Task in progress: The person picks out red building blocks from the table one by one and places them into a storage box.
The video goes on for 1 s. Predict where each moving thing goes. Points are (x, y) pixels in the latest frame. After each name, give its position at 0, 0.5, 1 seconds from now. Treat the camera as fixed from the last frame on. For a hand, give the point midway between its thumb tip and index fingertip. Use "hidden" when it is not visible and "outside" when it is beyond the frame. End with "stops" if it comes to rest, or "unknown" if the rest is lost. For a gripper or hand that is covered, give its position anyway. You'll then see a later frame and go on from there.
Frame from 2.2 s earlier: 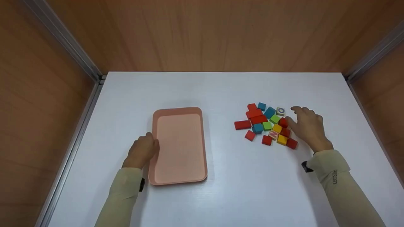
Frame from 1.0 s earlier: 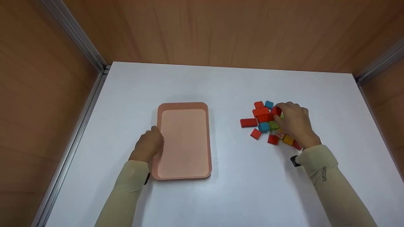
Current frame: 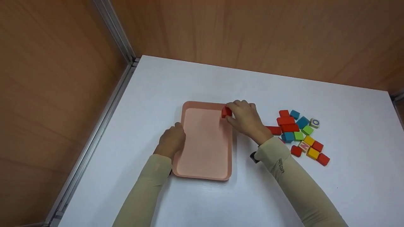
red cube block: (226, 112) (220, 120) (220, 120)
right hand: (222, 113) (216, 119) (220, 117)

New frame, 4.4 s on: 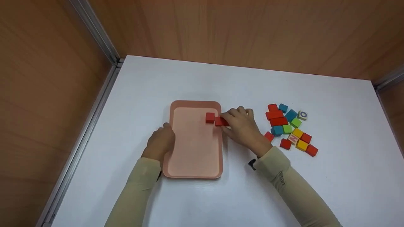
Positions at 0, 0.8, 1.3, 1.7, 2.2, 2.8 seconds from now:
long red block: (222, 121) (202, 130) (202, 134) (202, 134) (206, 134) (206, 134)
right hand: (218, 122) (200, 131) (200, 135) (200, 135) (209, 129) (244, 127)

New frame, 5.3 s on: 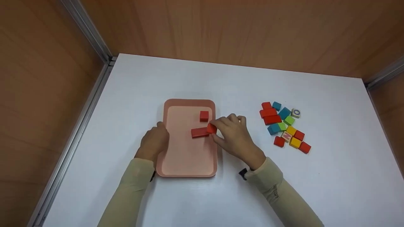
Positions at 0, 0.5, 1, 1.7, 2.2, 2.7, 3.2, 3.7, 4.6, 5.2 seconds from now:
red cube block: (211, 128) (204, 135) (202, 144) stops
red cube block: (279, 141) (279, 141) (279, 141) (279, 141) (279, 141) (279, 141) (279, 141) (278, 140) (225, 139) (203, 151)
right hand: (208, 129) (200, 136) (198, 143) (200, 142) (229, 134) (269, 135) (275, 140) (274, 140) (219, 140) (198, 151)

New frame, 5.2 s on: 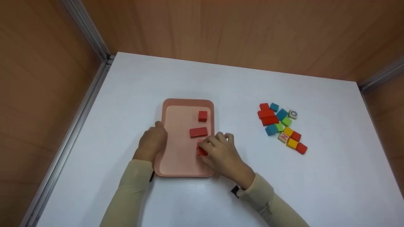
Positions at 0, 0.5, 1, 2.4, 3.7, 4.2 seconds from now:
red cube block: (302, 148) (302, 148) (302, 148) (304, 147) (291, 140) (246, 137)
right hand: (197, 151) (194, 158) (194, 158) (294, 138) (286, 141) (241, 138)

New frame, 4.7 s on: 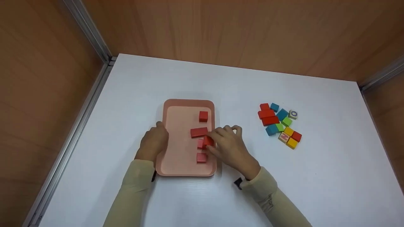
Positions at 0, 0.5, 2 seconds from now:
red cube block: (208, 142) (188, 154) (188, 158)
right hand: (204, 141) (184, 155) (225, 126)

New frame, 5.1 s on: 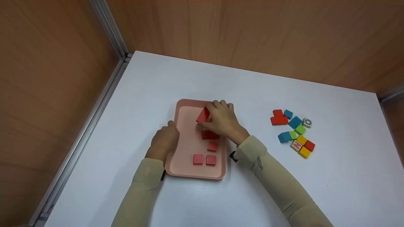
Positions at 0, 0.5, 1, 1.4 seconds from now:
right hand: (199, 116) (195, 120) (196, 122) (210, 112)

